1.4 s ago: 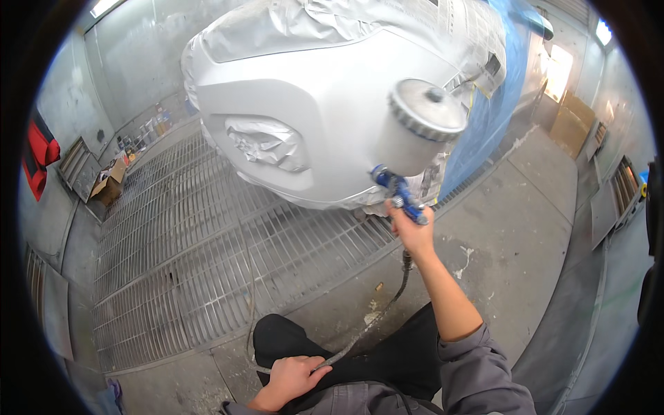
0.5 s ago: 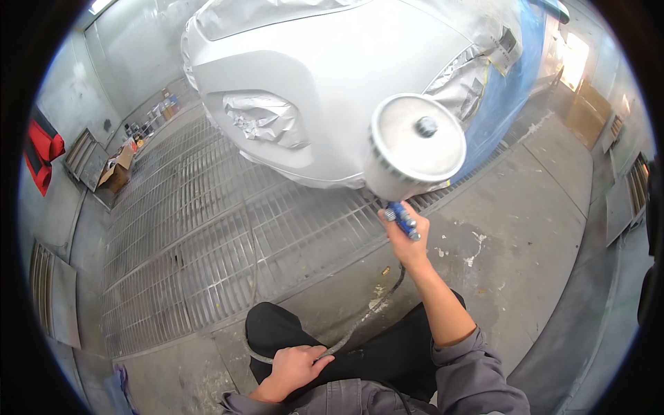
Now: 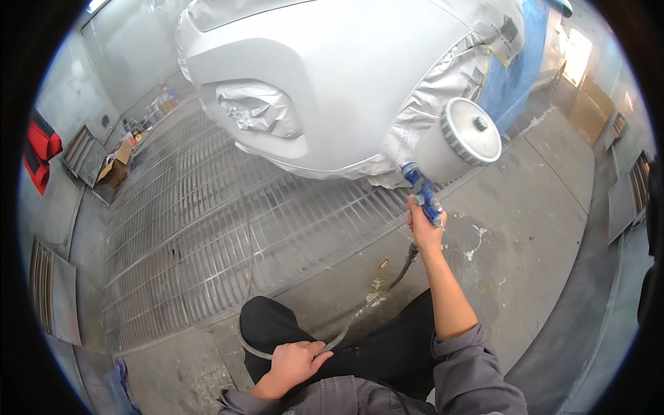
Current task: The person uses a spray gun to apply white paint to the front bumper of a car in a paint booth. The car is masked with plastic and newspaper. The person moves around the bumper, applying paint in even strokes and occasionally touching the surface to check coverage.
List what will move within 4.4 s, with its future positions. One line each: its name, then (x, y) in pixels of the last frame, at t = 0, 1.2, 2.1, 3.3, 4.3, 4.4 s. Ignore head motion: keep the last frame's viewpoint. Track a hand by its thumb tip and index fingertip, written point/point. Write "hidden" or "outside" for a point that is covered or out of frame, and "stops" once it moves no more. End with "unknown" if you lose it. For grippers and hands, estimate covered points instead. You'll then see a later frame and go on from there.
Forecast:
blue spray gun with white paint cup: (433, 168) (422, 190) (384, 198) (618, 113) (512, 104) (494, 114)
gray air hose: (355, 319) (343, 313) (343, 315) (502, 289) (511, 228) (510, 232)
left hand: (331, 354)/(320, 351) (330, 353)/(320, 349) (325, 350)/(316, 345) (324, 326)/(323, 315) (435, 301)/(424, 297) (436, 305)/(425, 301)
right hand: (410, 199)/(413, 194) (401, 216)/(402, 216) (369, 223)/(372, 220) (601, 139)/(598, 145) (520, 135)/(515, 131) (513, 142)/(506, 133)

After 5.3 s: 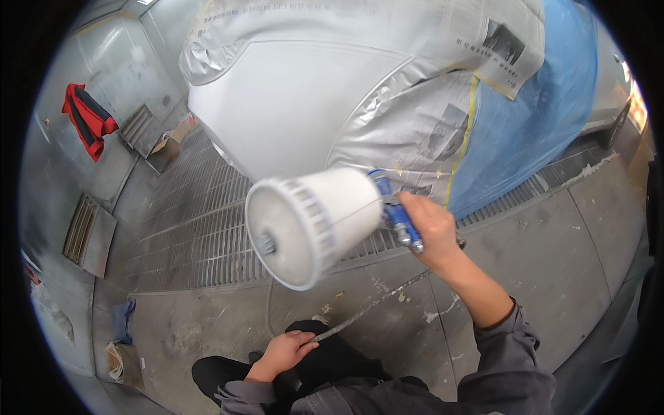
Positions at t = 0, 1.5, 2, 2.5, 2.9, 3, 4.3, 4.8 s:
blue spray gun with white paint cup: (355, 207) (535, 203) (377, 80) hidden outside (233, 3) hidden hidden
gray air hose: (368, 308) (303, 317) (240, 370) (143, 384) (152, 333) (154, 329) (111, 328) (94, 291)
left hand: (316, 346)/(313, 337) (253, 338)/(256, 336) (215, 349)/(217, 345) (159, 340)/(164, 338) (154, 343)/(159, 338) (152, 343)/(156, 338) (117, 310)/(122, 303) (101, 284)/(105, 277)
right hand: (406, 220)/(401, 195) (460, 247)/(468, 230) (239, 244)/(249, 266) unknown

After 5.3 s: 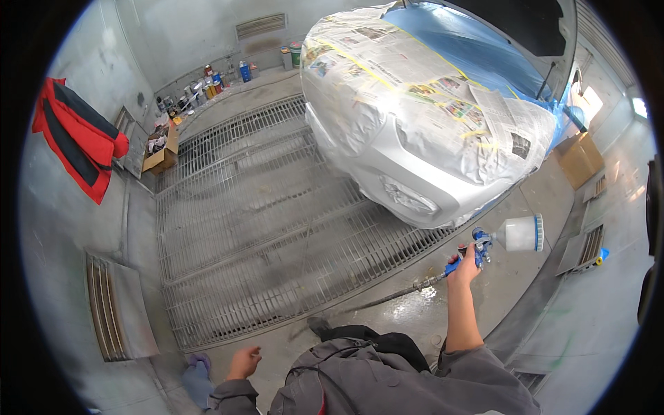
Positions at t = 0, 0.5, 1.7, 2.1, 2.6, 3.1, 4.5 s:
blue spray gun with white paint cup: (498, 238) (469, 233) (278, 172) (254, 92) (240, 58) (247, 62) (225, 41)
gray air hose: (368, 304) (297, 284) (209, 210) (201, 143) (200, 98) (210, 102) (213, 52)
left hand: (260, 359)/(259, 349) (210, 362)/(210, 359) (154, 218)/(156, 218) (150, 199)/(152, 202) (159, 157)/(159, 161) (179, 105)/(181, 106) (216, 63)/(216, 65)
right hand: (471, 244)/(470, 245) (432, 237)/(430, 238) (262, 180)/(264, 182) (239, 105)/(239, 109) (232, 67)/(233, 70) (241, 70)/(242, 73) (224, 44)/(224, 46)

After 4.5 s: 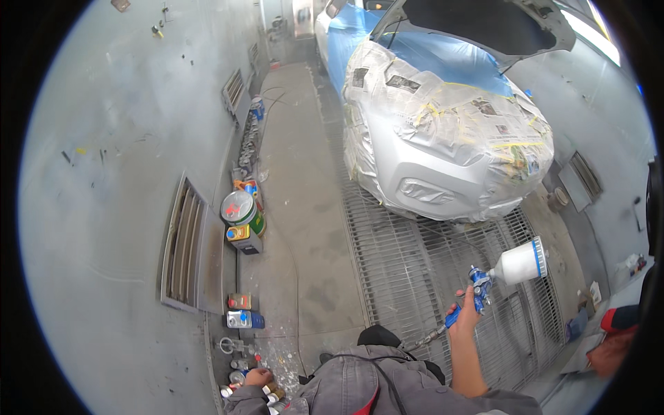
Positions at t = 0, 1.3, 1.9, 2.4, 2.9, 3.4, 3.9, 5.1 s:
blue spray gun with white paint cup: (495, 273) (412, 279) (382, 234) (385, 238) (430, 243) (402, 289) (353, 256) (346, 248)
gray air hose: (417, 345) (317, 291) (301, 286) (305, 284) (309, 281) (280, 271) stops
left hand: (275, 372)/(273, 372) (285, 248)/(287, 246) (336, 266)/(340, 259) (340, 271)/(338, 264) (308, 288)/(324, 286) (279, 274)/(281, 270) (260, 267)/(262, 265) (259, 266)/(262, 267)
right hand: (473, 288)/(469, 290) (374, 272)/(377, 273) (344, 253)/(349, 255) (353, 256)/(351, 260) (384, 244)/(393, 244) (358, 295)/(357, 296) (317, 265)/(317, 266) (314, 257)/(315, 262)

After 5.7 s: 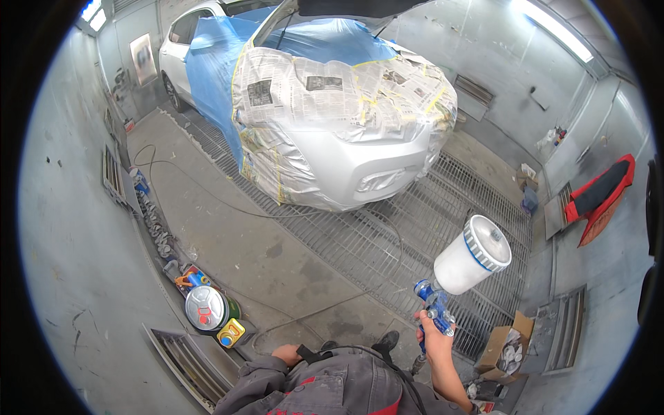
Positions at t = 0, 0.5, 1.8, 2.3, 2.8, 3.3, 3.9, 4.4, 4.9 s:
blue spray gun with white paint cup: (443, 283) (444, 292) (497, 294) (538, 291) (526, 283) (518, 282) (537, 285) (538, 289) (515, 286)
gray air hose: (348, 348) (352, 346) (393, 351) (431, 355) (439, 358) (443, 358) (446, 357) (445, 358) (439, 364)
left hand: (303, 358)/(301, 353) (305, 356)/(302, 350) (331, 359)/(329, 356) (373, 366)/(365, 364) (384, 374)/(375, 372) (378, 382)/(378, 375) (379, 376)/(376, 371) (379, 376)/(378, 370) (377, 385)/(374, 378)
right hand: (423, 311)/(419, 315) (423, 317)/(417, 320) (478, 316)/(474, 319) (521, 309)/(519, 307) (515, 306)/(511, 308) (510, 308)/(506, 312) (524, 308)/(521, 305) (525, 310)/(522, 312) (508, 312)/(504, 317)

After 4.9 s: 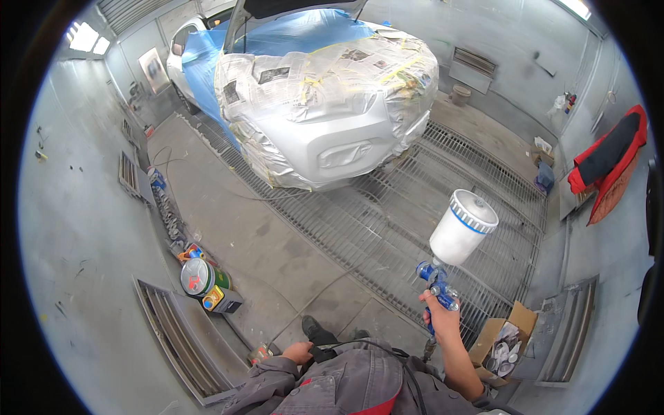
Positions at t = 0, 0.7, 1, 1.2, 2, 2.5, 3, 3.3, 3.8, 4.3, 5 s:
blue spray gun with white paint cup: (441, 258) (458, 262) (488, 265) (497, 270) (465, 258) (441, 243) (383, 239) (350, 241) (227, 236) (226, 234) (244, 257)
gray air hose: (358, 341) (359, 336) (360, 333) (362, 333) (355, 338) (334, 321) (304, 308) (290, 310) (283, 302) (281, 303) (282, 312)
left hand: (311, 355)/(311, 348) (312, 351)/(310, 344) (310, 344)/(311, 338) (311, 343)/(313, 337) (308, 354)/(309, 346) (295, 338)/(297, 333) (272, 324)/(272, 323) (267, 320)/(265, 317) (289, 309)/(291, 302) (285, 307)/(286, 302) (279, 317)/(281, 311)
right hand: (427, 291)/(424, 298) (438, 293)/(434, 294) (463, 294)/(462, 288) (471, 295)/(469, 290) (445, 288)/(443, 288) (417, 273)/(418, 270) (358, 268)/(361, 268) (326, 268)/(330, 270) (263, 257)/(251, 230) (261, 258)/(250, 232) (271, 283)/(266, 259)

